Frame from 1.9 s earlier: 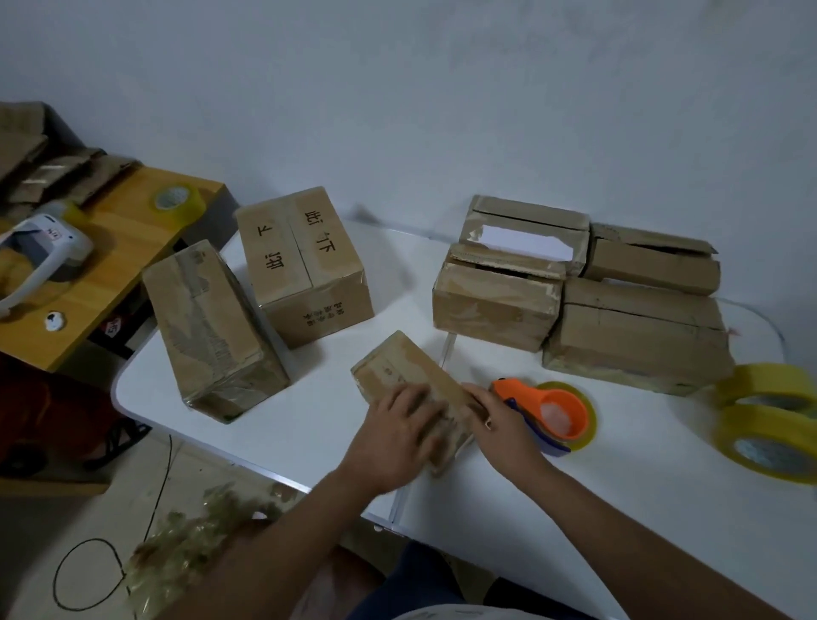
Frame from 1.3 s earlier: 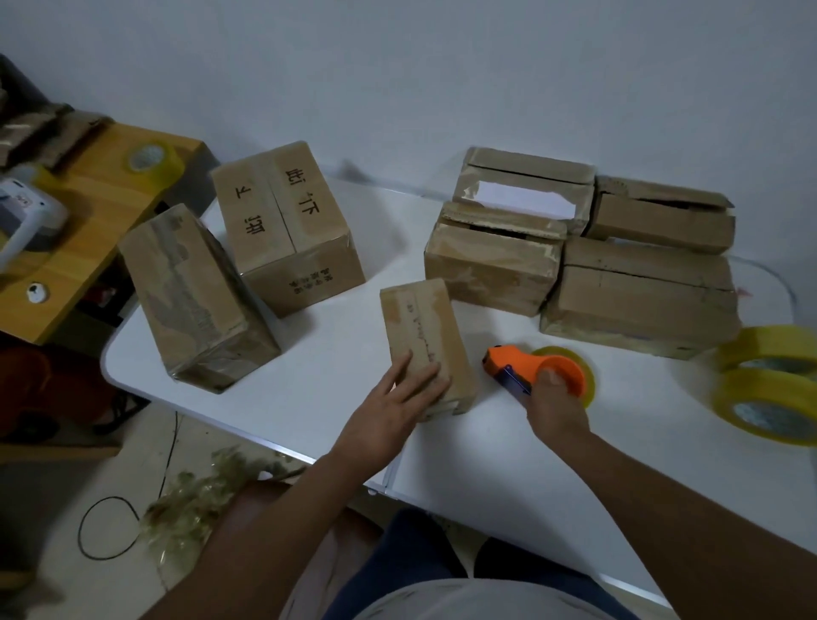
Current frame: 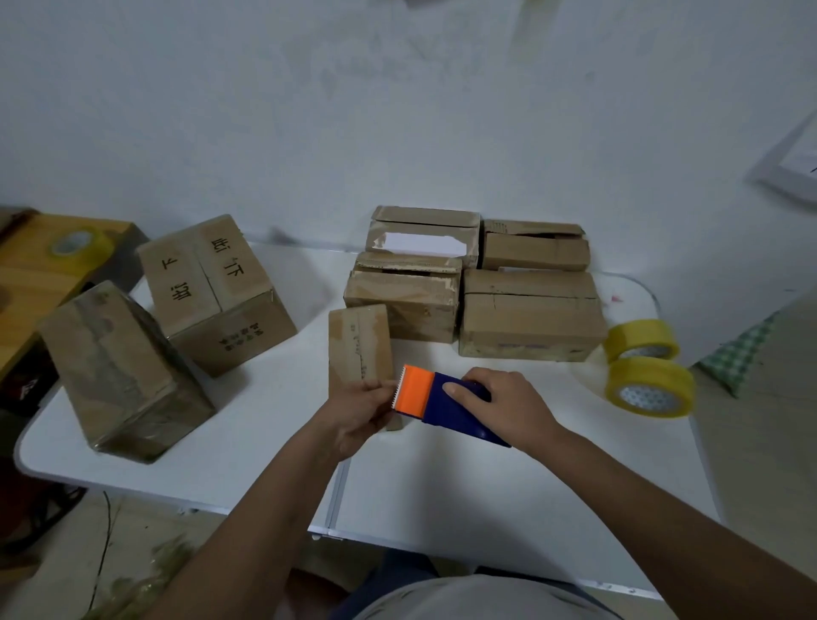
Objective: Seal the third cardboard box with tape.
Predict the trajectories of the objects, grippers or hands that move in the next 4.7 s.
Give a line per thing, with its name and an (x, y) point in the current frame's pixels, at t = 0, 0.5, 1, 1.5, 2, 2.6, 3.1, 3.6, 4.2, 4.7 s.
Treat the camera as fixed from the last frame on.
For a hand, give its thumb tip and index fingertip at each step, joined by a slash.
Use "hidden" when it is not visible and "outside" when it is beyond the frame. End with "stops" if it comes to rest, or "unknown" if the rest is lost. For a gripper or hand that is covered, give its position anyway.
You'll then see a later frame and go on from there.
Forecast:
orange and blue tape dispenser: (447, 404) (449, 404) (465, 400) (456, 394) (445, 396) (446, 398) (439, 406) (466, 407) (446, 404) (463, 380)
left hand: (400, 386)/(410, 388) (356, 382)/(364, 389) (309, 400)/(313, 414) (332, 401)/(312, 420) (337, 403)/(317, 411) (287, 407)/(280, 378) (385, 400)/(401, 369) (392, 391)/(399, 362) (403, 396)/(394, 358) (394, 384)/(392, 353)
right hand: (448, 384)/(458, 387) (436, 385)/(455, 393) (443, 377)/(471, 388) (435, 376)/(466, 384) (426, 379)/(461, 385) (428, 380)/(463, 386) (424, 387)/(459, 396) (450, 390)/(480, 395) (442, 389)/(465, 386) (455, 383)/(471, 381)

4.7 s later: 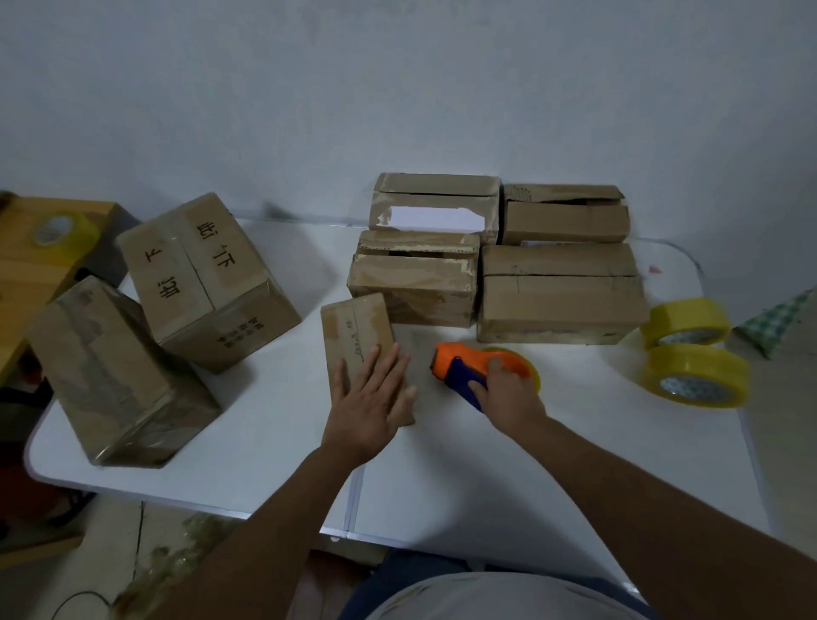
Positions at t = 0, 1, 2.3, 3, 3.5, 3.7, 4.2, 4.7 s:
small cardboard box with printed tape seam: (363, 355) (367, 357) (374, 361) (393, 372) (397, 373) (400, 371) (400, 370) (392, 369)
left hand: (406, 389)/(403, 351) (403, 413)/(399, 355) (376, 361)/(382, 331) (315, 433)/(336, 436) (341, 434)/(349, 434) (347, 425)/(350, 416) (358, 453)/(348, 414) (350, 451)/(346, 395)
right hand: (474, 379)/(491, 375) (415, 395)/(409, 391) (423, 410)/(417, 386) (362, 453)/(349, 399) (362, 451)/(352, 399) (362, 449)/(352, 396) (360, 450)/(352, 397) (354, 457)/(336, 400)

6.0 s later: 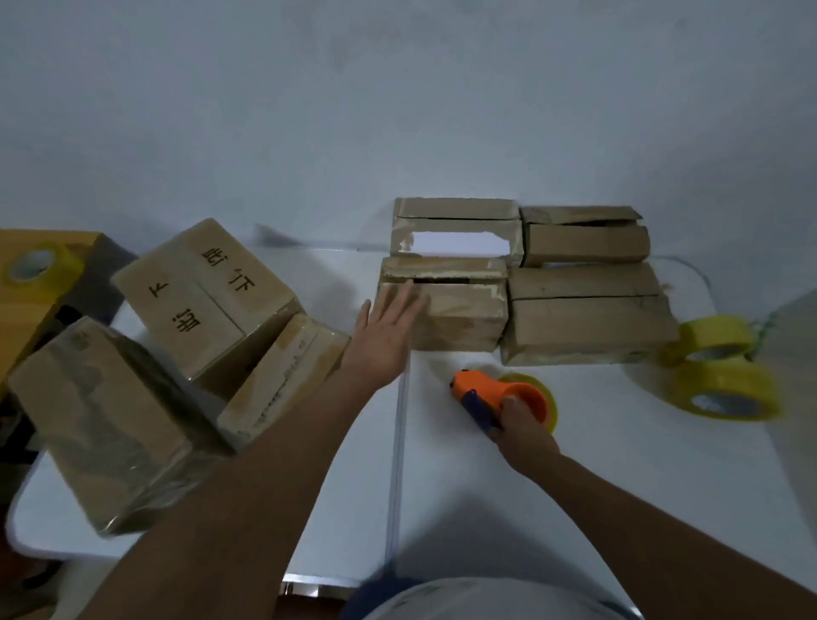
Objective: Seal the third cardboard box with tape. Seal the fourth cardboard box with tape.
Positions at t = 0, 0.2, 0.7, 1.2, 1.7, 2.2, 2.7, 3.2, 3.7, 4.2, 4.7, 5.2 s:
orange and blue tape dispenser: (503, 400) (508, 404) (519, 372) (517, 396) (510, 438) (516, 442) (515, 437) (547, 439) (534, 433) (514, 435) stops
small worn cardboard box with torn seam: (444, 303) (443, 302) (436, 342) (472, 423) (500, 466) (491, 462) stops
left hand: (395, 341)/(420, 293) (416, 321)/(424, 274) (410, 364)/(424, 320) (428, 448)/(455, 399) (460, 487)/(472, 447) (446, 417)/(466, 431) (447, 419)/(468, 428) (407, 418)/(421, 421) (383, 430)/(388, 437) (403, 436)/(412, 443) (386, 437)/(394, 426) (472, 501)/(450, 389)
right hand: (489, 422)/(484, 411) (509, 424)/(510, 414) (541, 360)/(542, 394) (534, 371)/(532, 384) (514, 420)/(537, 432) (531, 432)/(532, 425) (532, 427)/(528, 422) (549, 421)/(549, 415) (520, 410)/(539, 410) (502, 410)/(548, 427) (498, 408)/(542, 425) (502, 405)/(540, 415)

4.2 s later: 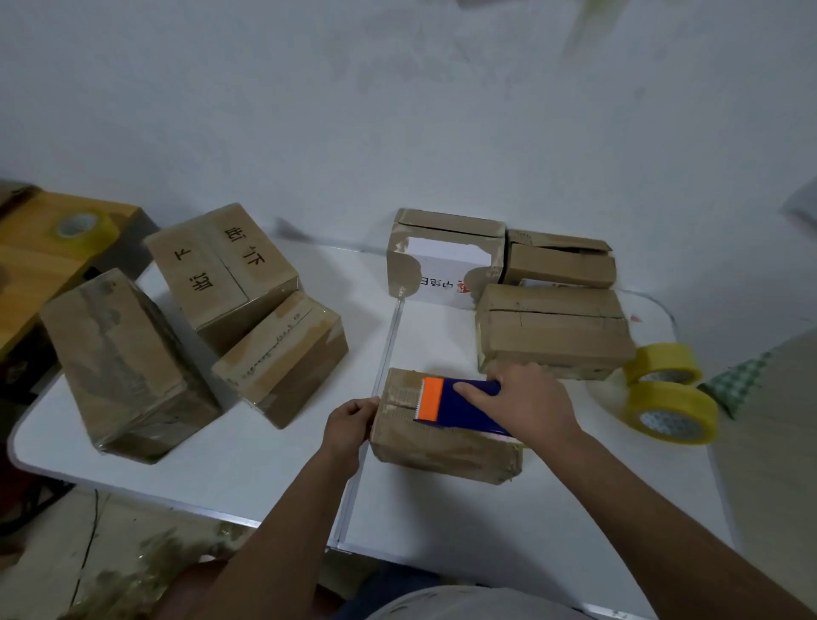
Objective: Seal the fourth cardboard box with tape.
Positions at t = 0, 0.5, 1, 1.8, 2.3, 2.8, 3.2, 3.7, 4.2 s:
orange and blue tape dispenser: (467, 407) (466, 406) (471, 407) (565, 433) (540, 432) (522, 440) (557, 454) (571, 463) (594, 470)
small worn cardboard box with torn seam: (446, 432) (446, 432) (449, 437) (447, 423) (434, 423) (424, 417) (425, 417) (430, 422) (432, 421)
left hand: (374, 405)/(382, 414) (358, 401)/(368, 394) (423, 459)/(419, 365) (424, 452)/(426, 371) (423, 424)/(413, 367) (465, 404)/(456, 362) (465, 403)/(457, 362) (510, 418)/(499, 375) (518, 427)/(497, 379)
right hand: (457, 380)/(496, 400) (455, 377)/(492, 398) (459, 377)/(492, 392) (549, 404)/(578, 425) (532, 409)/(549, 428) (522, 418)/(536, 439) (552, 429)/(571, 451) (568, 439)/(589, 459) (597, 447)/(615, 468)

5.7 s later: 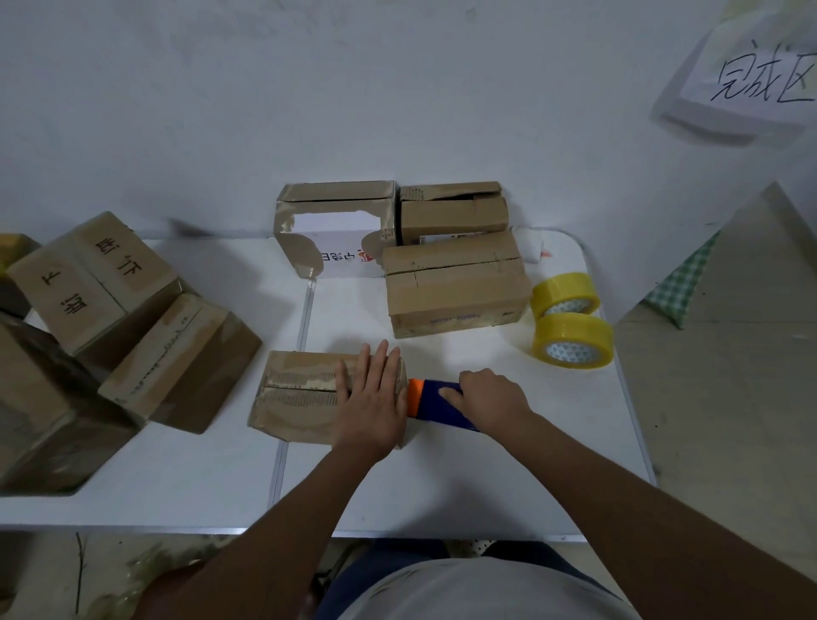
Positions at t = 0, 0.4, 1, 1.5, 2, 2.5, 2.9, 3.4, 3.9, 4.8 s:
orange and blue tape dispenser: (449, 404) (457, 372) (449, 392) (449, 392) (445, 387) (447, 378) (436, 364) (434, 368) (427, 370) (431, 382)
small worn cardboard box with torn seam: (328, 398) (339, 380) (339, 377) (332, 365) (327, 358) (329, 359) (333, 333) stops
left hand: (402, 384)/(391, 345) (395, 431)/(406, 367) (362, 451)/(348, 383) (322, 442)/(333, 370) (331, 419)/(344, 379) (328, 419)/(343, 378) (348, 375)/(357, 349) (369, 339)/(385, 345) (367, 354)/(380, 356) (296, 367)/(303, 375)
right hand: (448, 383)/(467, 387) (454, 384)/(466, 383) (380, 441)/(361, 452) (369, 438)/(354, 445) (436, 400)/(447, 396) (445, 390)/(453, 394) (451, 353)/(452, 363) (435, 338)/(448, 359) (424, 340)/(438, 359) (404, 353)/(428, 364)

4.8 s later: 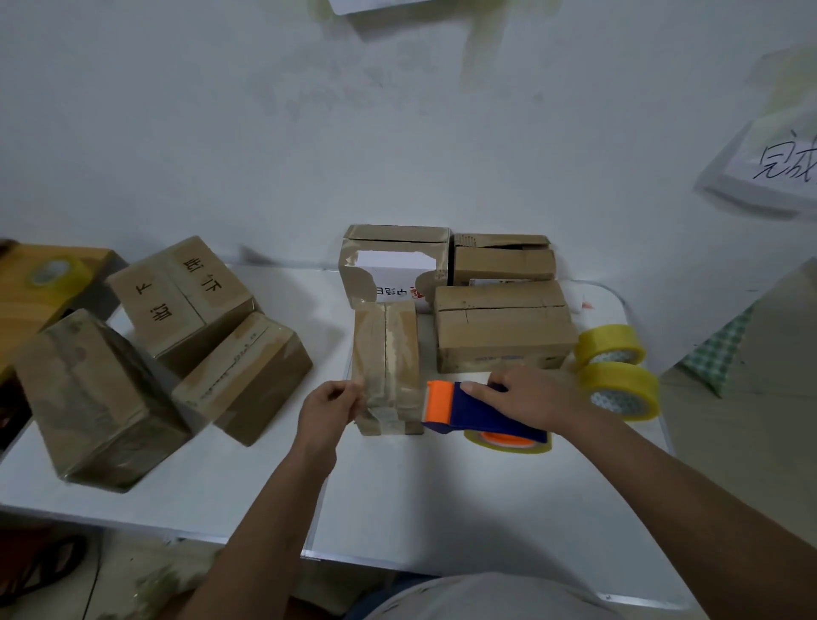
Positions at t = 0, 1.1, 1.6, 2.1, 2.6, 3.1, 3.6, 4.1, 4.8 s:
orange and blue tape dispenser: (485, 413) (481, 399) (478, 401) (457, 414) (454, 417) (454, 419) (456, 418) (486, 420) (480, 410)
small worn cardboard box with torn seam: (388, 366) (388, 366) (388, 366) (384, 363) (382, 362) (382, 362) (386, 357) (386, 360) (372, 357)
left hand: (358, 386)/(363, 395) (333, 401)/(337, 410) (359, 394)/(342, 413) (349, 392)/(330, 400) (310, 401)/(328, 402) (319, 423)/(351, 387) (397, 379)/(399, 346) (399, 387)/(397, 354) (412, 390)/(382, 347)
right hand: (463, 382)/(482, 395) (455, 377)/(481, 379) (451, 381)/(480, 384) (435, 389)/(471, 406) (435, 393)/(467, 406) (437, 394)/(468, 408) (439, 392)/(472, 411) (473, 397)/(504, 412) (474, 396)/(491, 397)

